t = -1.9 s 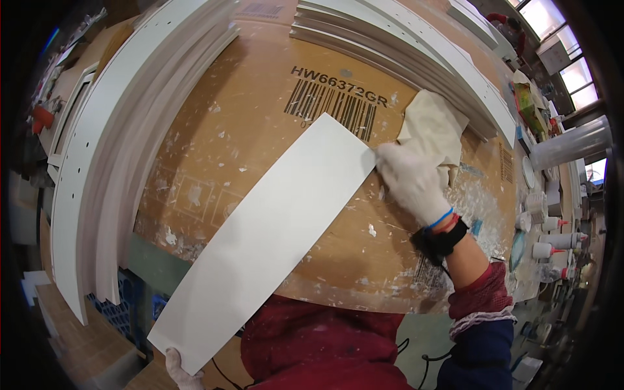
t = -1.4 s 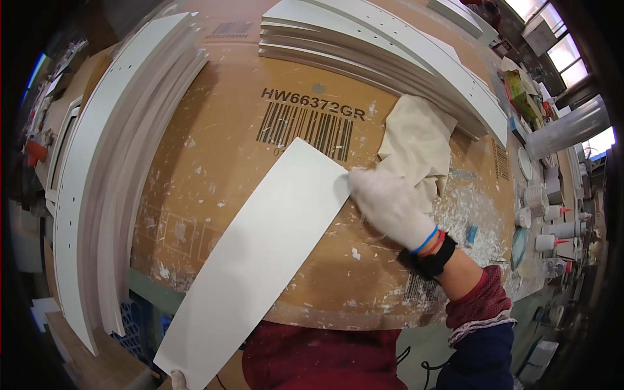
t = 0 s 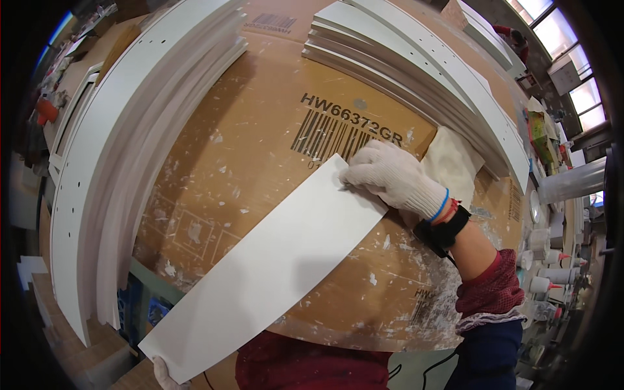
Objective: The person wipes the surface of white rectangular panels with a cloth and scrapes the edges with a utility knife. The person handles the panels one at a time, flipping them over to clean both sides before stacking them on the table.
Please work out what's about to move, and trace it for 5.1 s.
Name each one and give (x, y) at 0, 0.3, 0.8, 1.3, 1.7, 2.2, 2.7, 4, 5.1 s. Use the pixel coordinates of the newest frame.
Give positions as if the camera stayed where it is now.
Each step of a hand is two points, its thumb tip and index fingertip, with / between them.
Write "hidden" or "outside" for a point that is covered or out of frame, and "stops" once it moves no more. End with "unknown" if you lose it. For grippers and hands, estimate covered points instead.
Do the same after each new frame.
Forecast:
white rectangular panel: (271, 263) (274, 265) (266, 258) (269, 258) (269, 260) (269, 267) (267, 272) (253, 292) (245, 305)
metal utility knife blade: (345, 185) (392, 213) (354, 147) (336, 188) (320, 223) hidden hidden hidden hidden
left hand: (154, 356)/(162, 348) (154, 354)/(162, 345) (154, 353)/(162, 346) (155, 353)/(163, 346) (156, 356)/(163, 349) (166, 353)/(167, 342) (174, 349)/(177, 336) (160, 354)/(173, 334) (184, 347)/(198, 325)
right hand: (362, 182)/(348, 183) (410, 223)/(393, 221) (366, 153)/(361, 148) (364, 135)/(368, 137) (334, 236)/(333, 233) (381, 193)/(386, 187) (404, 168)/(405, 161) (319, 231)/(327, 223) (259, 369)/(247, 365)

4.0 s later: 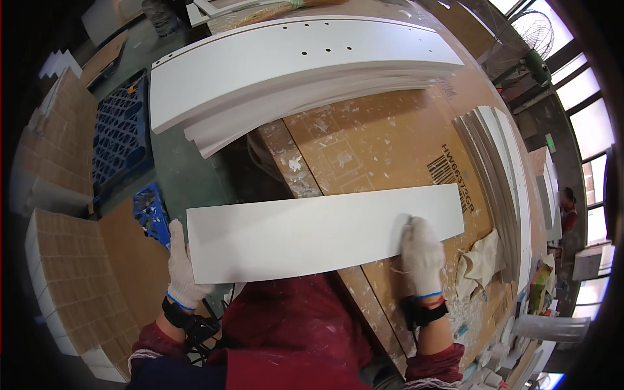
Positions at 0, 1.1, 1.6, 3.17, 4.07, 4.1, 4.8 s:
white rectangular panel: (331, 234) (329, 237) (318, 242) (339, 235) (320, 239) (307, 242) (332, 240)
left hand: (175, 222)/(211, 216) (206, 236)/(236, 229) (199, 232)/(231, 229) (260, 282)/(244, 240) (255, 271)/(246, 242) (255, 269)/(244, 239) (212, 241)/(249, 235)
right hand: (407, 226)/(411, 225) (284, 301)/(279, 290) (330, 285)/(326, 272) (291, 227)/(293, 221) (300, 249)/(294, 236) (328, 233)/(327, 223) (321, 287)/(315, 271)

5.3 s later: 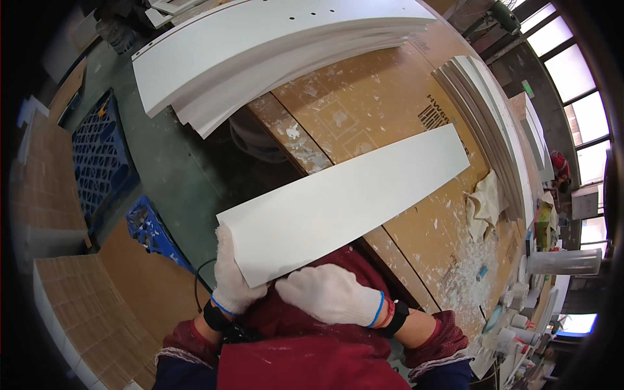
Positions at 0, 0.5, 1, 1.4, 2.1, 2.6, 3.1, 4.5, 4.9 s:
white rectangular panel: (349, 201) (355, 197) (356, 191) (357, 196) (348, 198) (360, 185) (372, 194) (368, 195) (342, 219)
metal utility knife blade: hidden hidden hidden hidden (393, 219) (453, 233) stops
small blue sanding block: (482, 272) (482, 272) (482, 272) (482, 272) (482, 272) (482, 271) (483, 270) hidden (310, 178)
left hand: (220, 228)/(257, 217) (221, 230)/(262, 216) (269, 260)/(259, 230) (281, 270)/(278, 238) (260, 248)/(266, 222) (243, 246)/(260, 228) (284, 261)/(302, 239) (310, 268)/(319, 240) (303, 271)/(313, 242)
right hand: (300, 297)/(293, 291) (411, 166)/(414, 166) (228, 262)/(226, 258) (242, 271)/(236, 258) (403, 228)/(403, 219) (491, 259)/(492, 255) (480, 269)/(482, 268) (257, 239)/(258, 230) (312, 191)/(308, 172)

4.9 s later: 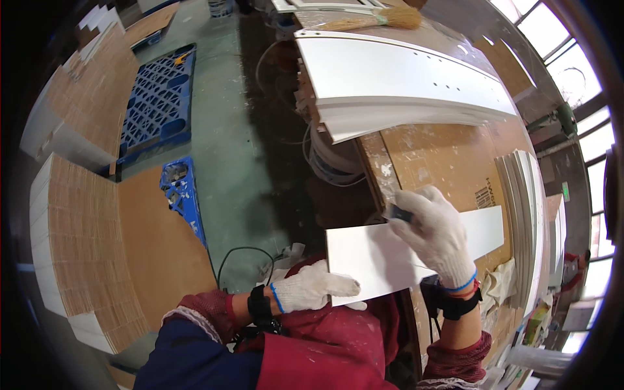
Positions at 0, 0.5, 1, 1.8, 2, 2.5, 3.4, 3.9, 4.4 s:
white rectangular panel: (400, 255) (408, 237) (392, 232) (385, 237) (382, 244) (422, 243) (427, 247) (393, 225) (387, 229)
metal utility knife blade: (468, 300) (468, 300) (471, 286) (471, 297) stops
small blue sanding block: (400, 214) (486, 319) (477, 327) stops
left hand: (351, 287)/(366, 267) (301, 269)/(316, 244) (280, 242)/(280, 245) (268, 240)/(267, 232) (265, 244)/(267, 233) (262, 269)/(257, 244) (278, 251)/(292, 235) (258, 251)/(272, 227) (257, 240)/(263, 225)
right hand: (398, 224)/(401, 208) (483, 322)/(489, 316) (448, 306)/(470, 289) (418, 282)/(436, 237) (452, 253)/(472, 227) (494, 264)/(484, 254) (458, 270)/(448, 259) (352, 300)/(383, 237) (467, 252)/(487, 230)

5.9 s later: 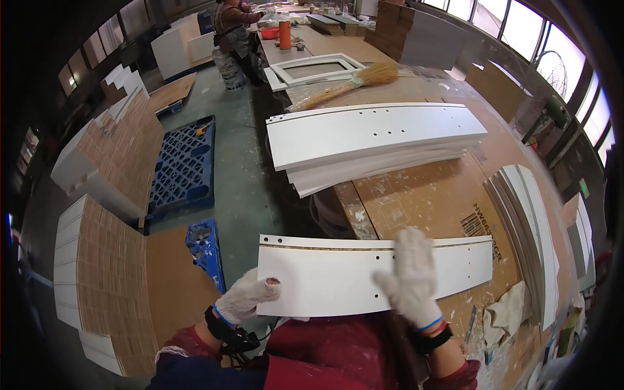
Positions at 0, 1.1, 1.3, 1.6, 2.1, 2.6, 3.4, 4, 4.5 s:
white rectangular panel: (378, 275) (384, 111) (369, 116) (365, 120) (371, 130) (371, 147) (378, 150) (375, 108) (375, 108)
left hand: (276, 284)/(297, 269) (255, 112)/(279, 109) (269, 112)/(287, 114) (261, 110)/(254, 134) (290, 176)/(281, 131) (288, 188)/(282, 149) (308, 172)/(253, 133) (235, 177)/(222, 140) (435, 239)/(433, 232)
right hand: (374, 276)/(400, 236) (395, 337)/(392, 323) (405, 336)/(402, 325) (425, 330)/(422, 320) (453, 270)/(467, 240) (457, 155)/(459, 136) (425, 149)/(431, 119) (298, 260)/(301, 240) (473, 320)/(490, 309)

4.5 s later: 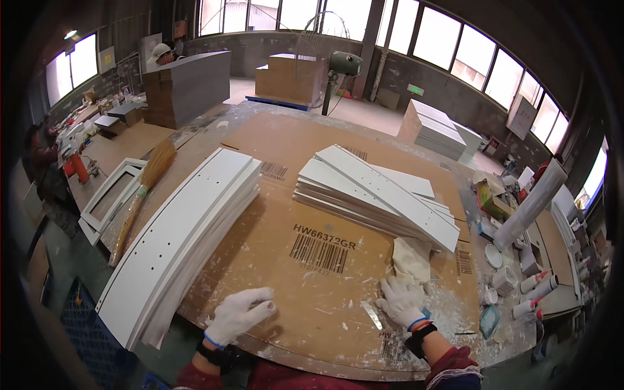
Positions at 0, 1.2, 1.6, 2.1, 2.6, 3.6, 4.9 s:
stack of white panels: (378, 198) (377, 201) (374, 203) (364, 237) (343, 284) (331, 292) (348, 283)
cream wiping cloth: (411, 261) (411, 261) (411, 261) (411, 261) (411, 261) (448, 237) (290, 318)
left hand: (268, 304)/(266, 295) (309, 162)/(303, 165) (310, 163)/(307, 173) (273, 235)/(269, 233) (233, 335)/(222, 329) (231, 332)/(207, 307) (237, 329)/(229, 315)
right hand: (378, 302)/(385, 282) (453, 223)/(459, 221) (452, 211)/(442, 215) (443, 215)/(436, 218) (415, 220)/(415, 222) (445, 247)/(442, 244) (276, 350)/(257, 326)

